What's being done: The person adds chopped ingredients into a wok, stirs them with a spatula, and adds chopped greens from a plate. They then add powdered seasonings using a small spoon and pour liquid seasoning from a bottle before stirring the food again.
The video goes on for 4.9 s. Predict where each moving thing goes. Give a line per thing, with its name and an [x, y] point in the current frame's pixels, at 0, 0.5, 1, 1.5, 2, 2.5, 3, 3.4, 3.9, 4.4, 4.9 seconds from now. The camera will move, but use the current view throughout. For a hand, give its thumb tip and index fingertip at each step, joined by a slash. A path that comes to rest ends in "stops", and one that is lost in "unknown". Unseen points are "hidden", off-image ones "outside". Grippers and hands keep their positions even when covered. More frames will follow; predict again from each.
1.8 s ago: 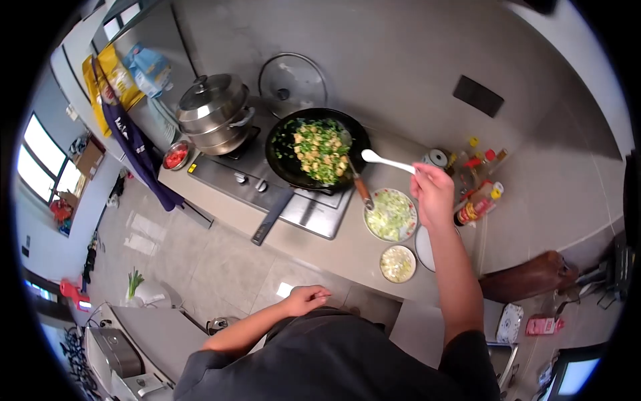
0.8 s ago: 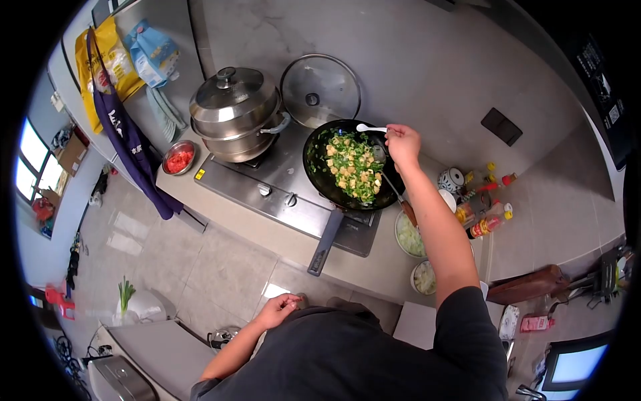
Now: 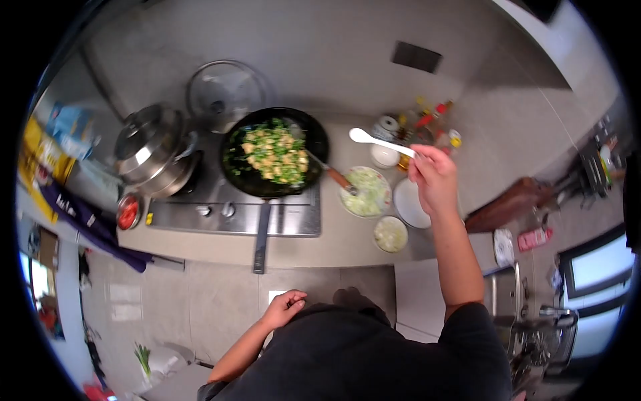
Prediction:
small white spoon: [383, 143] [489, 248] [476, 244] [459, 238] stops
white lidded seasoning container: hidden [473, 235] [461, 234] [458, 234] [461, 229] [455, 227] stops
spice shaker with brown lid: hidden hidden hidden hidden hidden [606, 171] [624, 183] [594, 228] [414, 261] [314, 248] [316, 205]
left hand: [304, 303]/[305, 296] [459, 256]/[469, 231] [463, 229]/[462, 221] [461, 244]/[466, 234] [469, 253]/[475, 242] [460, 272]/[464, 259] [469, 268]/[475, 252] [508, 266]/[516, 231] [406, 276]/[400, 250] [320, 275]/[310, 247] [312, 253]/[300, 209]
right hand: [417, 157]/[412, 148] [498, 262]/[498, 258] [488, 255]/[488, 251] [491, 252]/[492, 248] [600, 220]/[602, 219] [607, 176]/[610, 171] unknown

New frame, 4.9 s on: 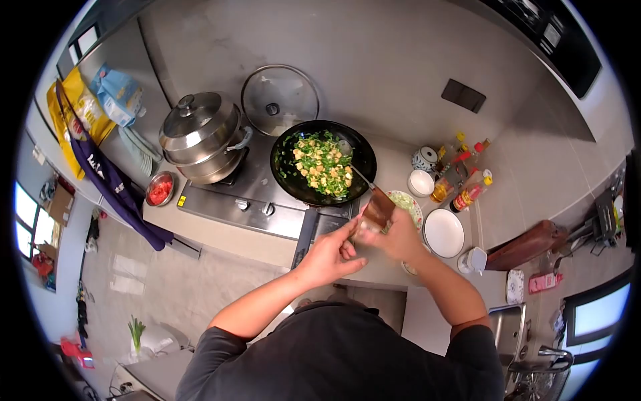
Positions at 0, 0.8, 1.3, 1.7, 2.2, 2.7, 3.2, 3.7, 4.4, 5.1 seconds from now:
spice shaker with brown lid: [374, 218] [337, 132] [391, 123] [491, 240] [614, 288] [626, 237] [616, 224] hidden hidden hidden
glass oil dispenser with gray top: [450, 182] [450, 182] [450, 182] [450, 182] [450, 182] [450, 182] [450, 182] [450, 182] [450, 185] [466, 192]
left hand: [360, 261]/[355, 219] [280, 267]/[273, 251] [283, 262]/[277, 245] [356, 291]/[358, 266] [447, 300]/[448, 288] [464, 305]/[463, 295] [472, 300]/[473, 288] [458, 293]/[460, 283] [397, 286]/[397, 272] [411, 276]/[413, 260]
right hand: [362, 231]/[364, 204] [341, 143]/[352, 135] [385, 126]/[383, 117] [487, 246]/[489, 222] [616, 283]/[614, 283] [626, 228]/[625, 232] [618, 221]/[618, 229] [608, 261]/[612, 256] [455, 173]/[470, 163] [463, 167]/[470, 158]

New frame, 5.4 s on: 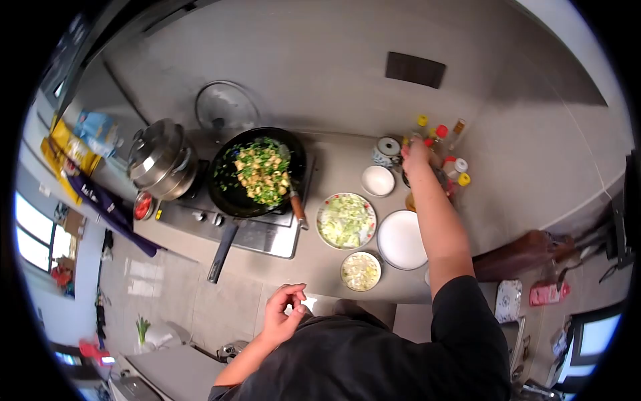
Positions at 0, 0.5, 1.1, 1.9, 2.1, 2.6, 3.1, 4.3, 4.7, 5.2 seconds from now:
large soy sauce bottle with red handle: [431, 150] [442, 128] [398, 175] [256, 332] [251, 325] [244, 303] [258, 262] [212, 250] [228, 290] [278, 305]
small red bottle cap: [442, 131] [463, 96] [430, 115] [206, 312] [208, 293] [192, 258] [154, 246] [143, 245] [182, 248] [240, 269]
left hand: [303, 305]/[303, 287] [288, 317]/[285, 300] [247, 296]/[248, 272] [204, 324]/[205, 304] [207, 306]/[203, 283] [191, 261]/[189, 255] [155, 246]/[158, 237] [149, 254]/[145, 237] [182, 262]/[182, 240] [231, 282]/[244, 270]
right hand: [413, 137]/[414, 140] [436, 115]/[435, 112] [428, 180]/[417, 187] [254, 335]/[260, 339] [245, 323]/[252, 327] [236, 294]/[242, 303] [241, 229]/[253, 249] [204, 229]/[214, 245] [222, 282]/[233, 293] [274, 297]/[289, 313]

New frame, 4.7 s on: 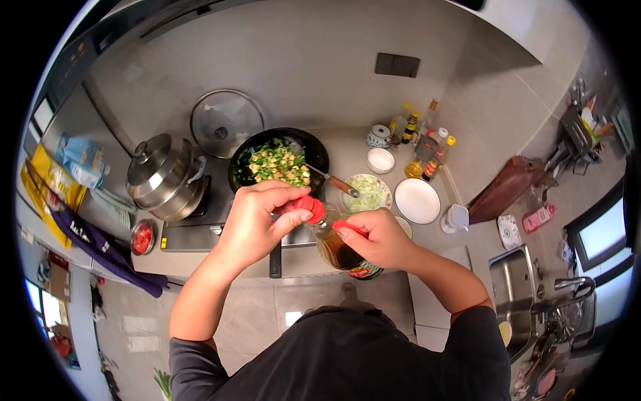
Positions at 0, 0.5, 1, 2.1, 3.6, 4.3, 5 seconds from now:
large soy sauce bottle with red handle: [343, 244] [429, 225] [463, 171] [360, 119] [310, 118] stops
small red bottle cap: [301, 205] [380, 192] [417, 137] [353, 97] [344, 92] stops
metal spatula with wooden handle: [327, 176] [327, 176] [327, 176] [327, 176] [297, 144] [312, 167] [320, 138]
left hand: [307, 218]/[304, 194] [377, 208]/[393, 187] [415, 175]/[417, 139] [260, 262]/[259, 257] [276, 249]/[282, 249] stops
right hand: [343, 232]/[351, 242] [400, 220]/[408, 235] [435, 171]/[432, 184] [355, 114]/[354, 118] [331, 119]/[321, 116] [331, 144]/[338, 145] [349, 119]/[355, 114]

